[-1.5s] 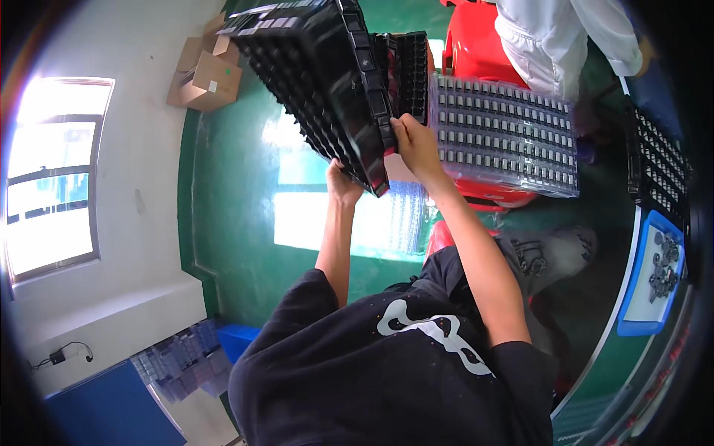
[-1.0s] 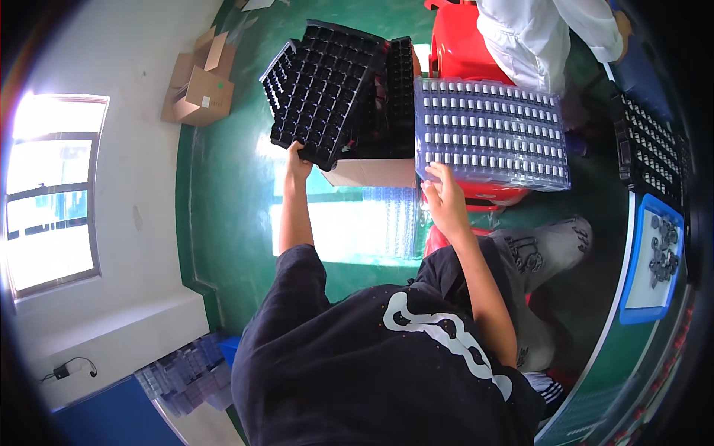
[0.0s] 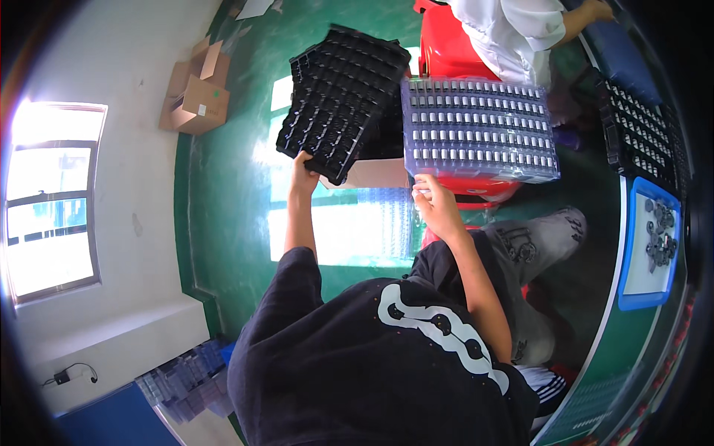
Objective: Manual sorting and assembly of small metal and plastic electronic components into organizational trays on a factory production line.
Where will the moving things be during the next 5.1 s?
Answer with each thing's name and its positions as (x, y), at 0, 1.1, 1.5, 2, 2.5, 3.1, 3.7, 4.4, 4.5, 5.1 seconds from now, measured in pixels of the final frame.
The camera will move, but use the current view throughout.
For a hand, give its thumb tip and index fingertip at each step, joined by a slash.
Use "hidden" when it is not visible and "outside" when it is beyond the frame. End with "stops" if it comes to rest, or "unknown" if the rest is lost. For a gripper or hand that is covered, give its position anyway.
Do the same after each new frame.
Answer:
black compartment tray: (340, 103) (609, 356) (623, 338) (630, 344) stops
gray round plastic housing: hidden hidden hidden hidden hidden (640, 251) (644, 261) (630, 338) (629, 342) (614, 357)
left hand: (311, 155)/(316, 142) (583, 341)/(577, 339) (596, 336)/(588, 336) (602, 338)/(585, 337) (643, 256)/(653, 245) (642, 247)/(641, 243) (646, 269)/(648, 263) (638, 330)/(636, 338) (639, 333)/(637, 341) (629, 350)/(618, 359)
right hand: (417, 194)/(419, 178) (607, 390)/(603, 397) (623, 364)/(617, 370) (590, 371)/(600, 378) (585, 379)/(593, 385) (569, 424)/(565, 430) (564, 427)/(559, 431) (608, 374)/(616, 368) (611, 371)/(620, 367) (600, 363)/(616, 376)

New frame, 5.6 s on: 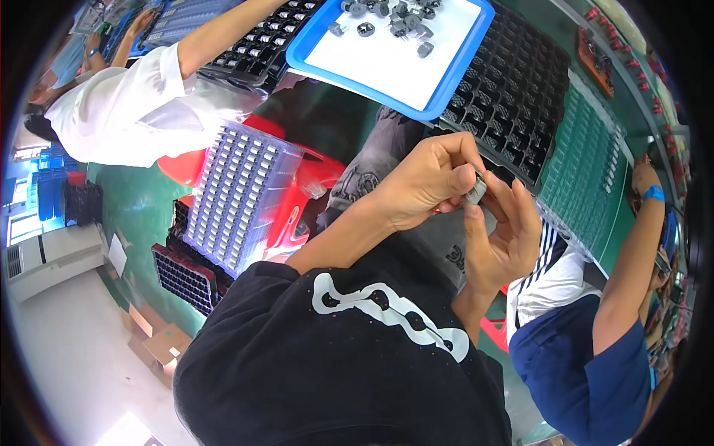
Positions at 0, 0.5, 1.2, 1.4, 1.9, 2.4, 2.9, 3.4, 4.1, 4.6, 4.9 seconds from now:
gray round plastic housing: (476, 182) (475, 183) (470, 167) (465, 165) (535, 168) (528, 166) stops
small silver metal component: (475, 193) (476, 200) (472, 175) (496, 172) (535, 170) (528, 168) stops
gray round plastic housing: hidden hidden hidden hidden (427, 48) (427, 48) (425, 58) (421, 51) (477, 115) (473, 166) (478, 180)
small silver metal component: hidden hidden hidden hidden hidden hidden hidden hidden (541, 176) (498, 189) (486, 191)
left hand: (465, 171)/(476, 178) (471, 186)/(479, 180) (486, 170)/(478, 166) (478, 163)/(470, 164) (417, 98)/(432, 94) (425, 58)/(423, 51) (428, 64)/(423, 54) (422, 52)/(423, 43) (468, 114)/(483, 99) (459, 154)/(482, 156) (467, 177)/(486, 167)
right hand: (469, 202)/(516, 176) (471, 211)/(513, 190) (466, 194)/(482, 176) (468, 186)/(481, 169) (538, 178)/(541, 167) (531, 176)/(529, 166) (602, 185)/(611, 194) (610, 183)/(612, 188) (546, 183)/(542, 160) (484, 205)/(523, 176) (475, 205)/(513, 181)

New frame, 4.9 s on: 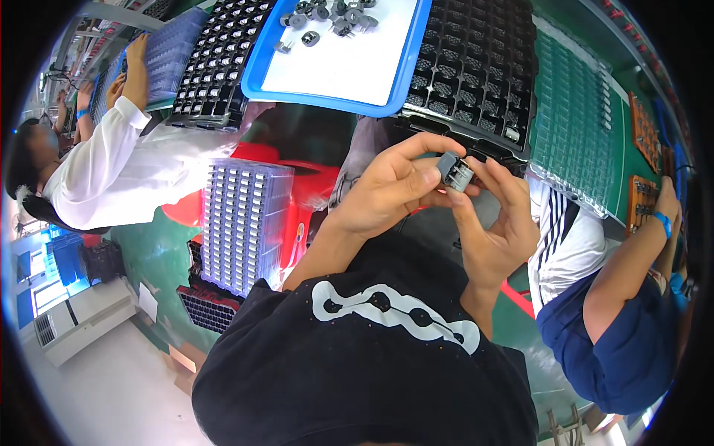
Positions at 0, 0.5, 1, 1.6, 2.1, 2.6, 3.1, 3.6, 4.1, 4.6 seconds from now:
gray round plastic housing: (448, 166) (447, 180) (447, 170) (493, 121) stops
small silver metal component: (460, 176) (457, 189) (458, 174) (496, 124) (493, 125) stops
gray round plastic housing: hidden hidden hidden hidden hidden (367, 24) (364, 30) (358, 23) (366, 52) (445, 207)
small silver metal component: hidden hidden hidden hidden hidden hidden hidden hidden (625, 132) (466, 218)
left hand: (435, 167)/(459, 148) (437, 184)/(457, 161) (440, 185)/(450, 152) (399, 128)/(410, 112) (378, 87)/(390, 80) (379, 44)/(374, 24) (375, 37)/(364, 20) (357, 27)/(362, 15) (349, 53)/(365, 38) (431, 171)/(455, 194)
right hand: (456, 192)/(490, 157) (460, 202)/(480, 175) (455, 195)/(465, 166) (501, 129)/(502, 113) (497, 132)/(496, 123) (598, 120)/(607, 122) (601, 118)/(610, 127) (612, 120)/(616, 120) (630, 135)/(632, 125) (462, 237)/(490, 192)

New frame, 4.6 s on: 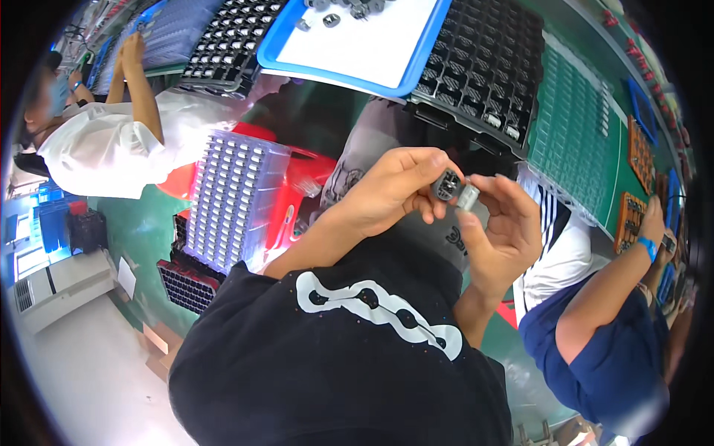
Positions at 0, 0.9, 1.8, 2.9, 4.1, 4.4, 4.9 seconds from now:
gray round plastic housing: (447, 186) (445, 181) (450, 192) (453, 197) (479, 111) (473, 106) (472, 108)
small silver metal component: (467, 197) (455, 188) (459, 196) (459, 201) (483, 115) (479, 113) (472, 110)
left hand: (438, 149)/(458, 176) (447, 156)/(452, 176) (453, 167)/(459, 181) (444, 170)/(464, 186) (415, 108)/(422, 100) (364, 50)/(365, 47) (361, 16)/(347, 11)
right hand: (462, 216)/(492, 175) (455, 204)/(489, 160) (459, 208)/(482, 174) (454, 213)/(501, 186) (486, 125)/(489, 108) (480, 116)/(479, 105) (562, 111)/(566, 101)

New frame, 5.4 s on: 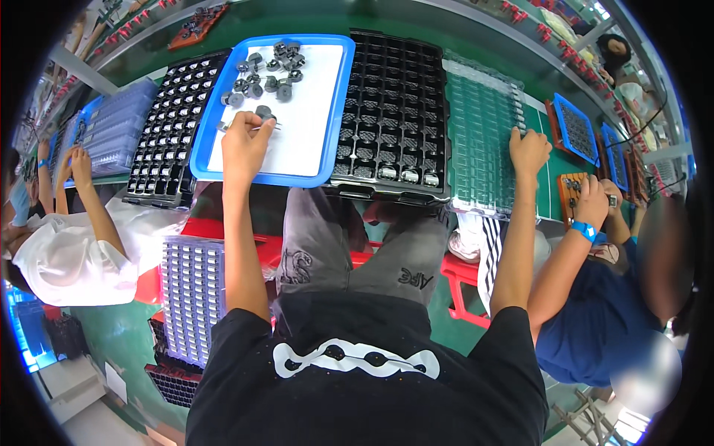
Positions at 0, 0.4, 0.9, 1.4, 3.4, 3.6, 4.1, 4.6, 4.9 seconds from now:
gray round plastic housing: (269, 122) (272, 117) (333, 160) (360, 238) (362, 164) stops
small silver metal component: hidden hidden (435, 165) (367, 242) (363, 166) stops
gray round plastic housing: (263, 111) (263, 111) (263, 111) (263, 111) (263, 111) (266, 121) (261, 120) (273, 137) (270, 137)
left hand: (271, 122)/(261, 126) (272, 130)/(265, 112) (318, 157)/(336, 142) (351, 195)/(378, 235) (274, 145)/(274, 139) (259, 127)/(252, 120) (266, 124)/(259, 117) (275, 141)/(270, 132) (272, 142)/(268, 132)
right hand: (516, 130)/(527, 134) (526, 123)/(528, 123) (445, 166)/(434, 150) (371, 259)/(389, 195) (372, 165)/(366, 156) (370, 170)/(366, 161) (454, 140)/(460, 126) (513, 121)/(525, 129) (519, 116)/(525, 118)

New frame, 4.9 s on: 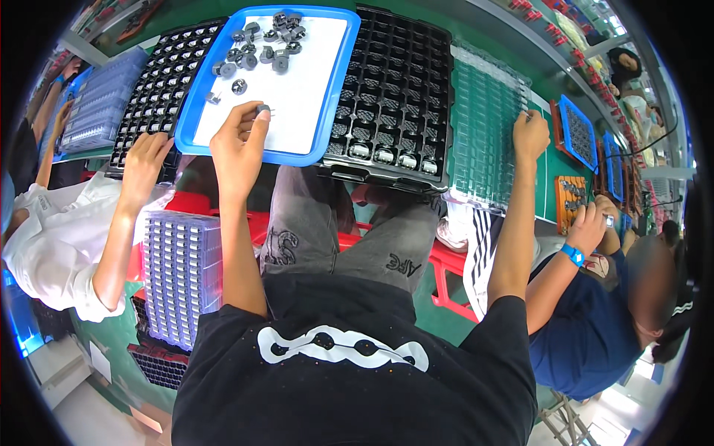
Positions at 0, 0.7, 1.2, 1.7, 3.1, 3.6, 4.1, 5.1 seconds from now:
gray round plastic housing: (262, 110) (342, 171) (353, 224) (364, 233) (338, 139) (337, 139) (333, 144) hidden
small silver metal component: hidden (395, 188) (362, 232) (367, 237) (340, 141) (337, 141) (333, 146) hidden
left hand: (264, 116)/(260, 106) (322, 161)/(346, 152) (346, 178)/(362, 225) (357, 187)/(347, 236) (320, 180)/(335, 182) (333, 186)/(325, 166) (388, 80)/(384, 61) (303, 45)/(298, 34)
right hand: (524, 113)/(530, 115) (397, 202)/(393, 166) (362, 240)/(402, 183) (365, 246)/(402, 200) (350, 141)/(345, 131) (346, 146)/(341, 135) (344, 150)/(340, 139) (349, 156)/(342, 142)

